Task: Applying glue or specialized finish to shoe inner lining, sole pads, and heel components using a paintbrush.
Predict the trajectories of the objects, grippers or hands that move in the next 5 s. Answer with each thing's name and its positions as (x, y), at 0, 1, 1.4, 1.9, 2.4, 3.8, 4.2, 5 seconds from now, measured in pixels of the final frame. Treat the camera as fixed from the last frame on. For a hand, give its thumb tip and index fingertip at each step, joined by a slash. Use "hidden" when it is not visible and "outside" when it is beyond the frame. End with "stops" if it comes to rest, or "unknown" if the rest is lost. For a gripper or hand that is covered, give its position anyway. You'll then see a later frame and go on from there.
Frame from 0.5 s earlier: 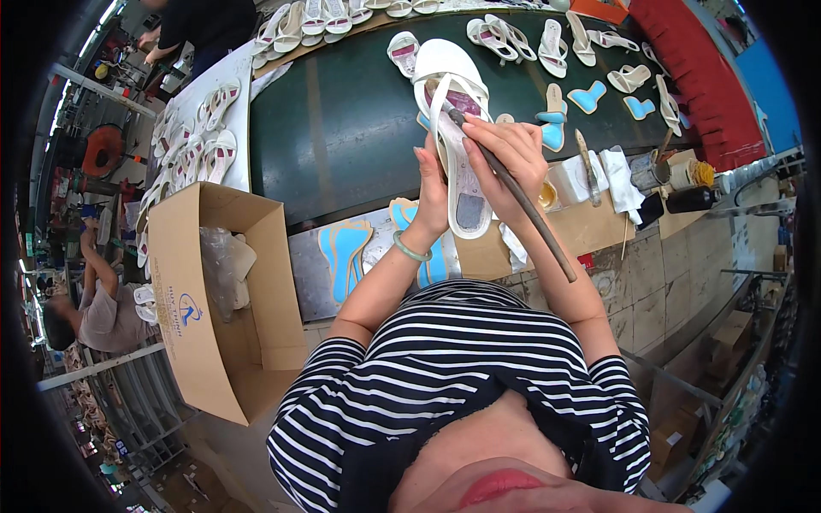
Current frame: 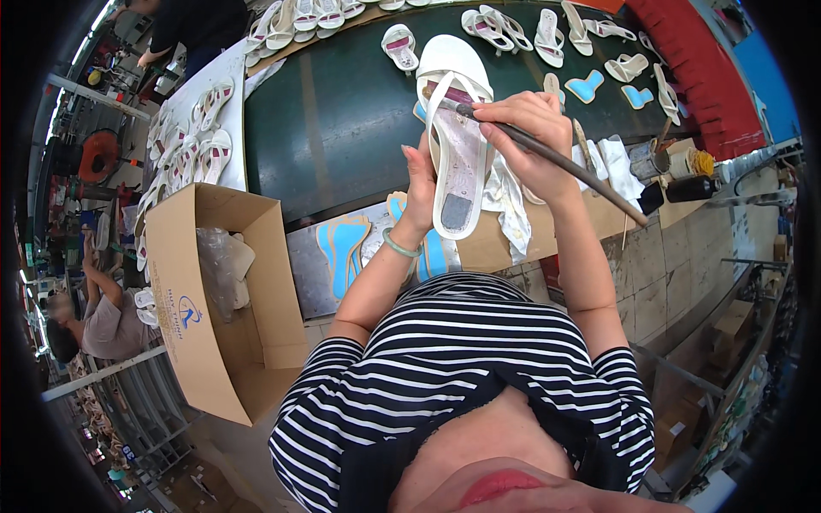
white strappy sandal: (457, 135) (448, 128) (436, 121) (449, 124) (461, 143) (441, 126) (436, 124) (430, 132)
long-handled paintbrush: (544, 153) (566, 184) (548, 226) (564, 191) (528, 137) (562, 179) (499, 199) (482, 216)
left hand: (400, 145)/(453, 115) (390, 141)/(437, 108) (380, 128)/(431, 105) (389, 115)/(451, 106) (416, 103)/(485, 119) (422, 137)/(427, 108) (435, 150)/(423, 109) (434, 160)/(417, 115)
right hand: (486, 127)/(483, 118) (506, 165)/(507, 162) (502, 205)/(501, 198) (509, 208)/(506, 197) (507, 178)/(485, 178) (516, 159)/(512, 147) (472, 168)/(475, 152) (460, 167)/(467, 153)

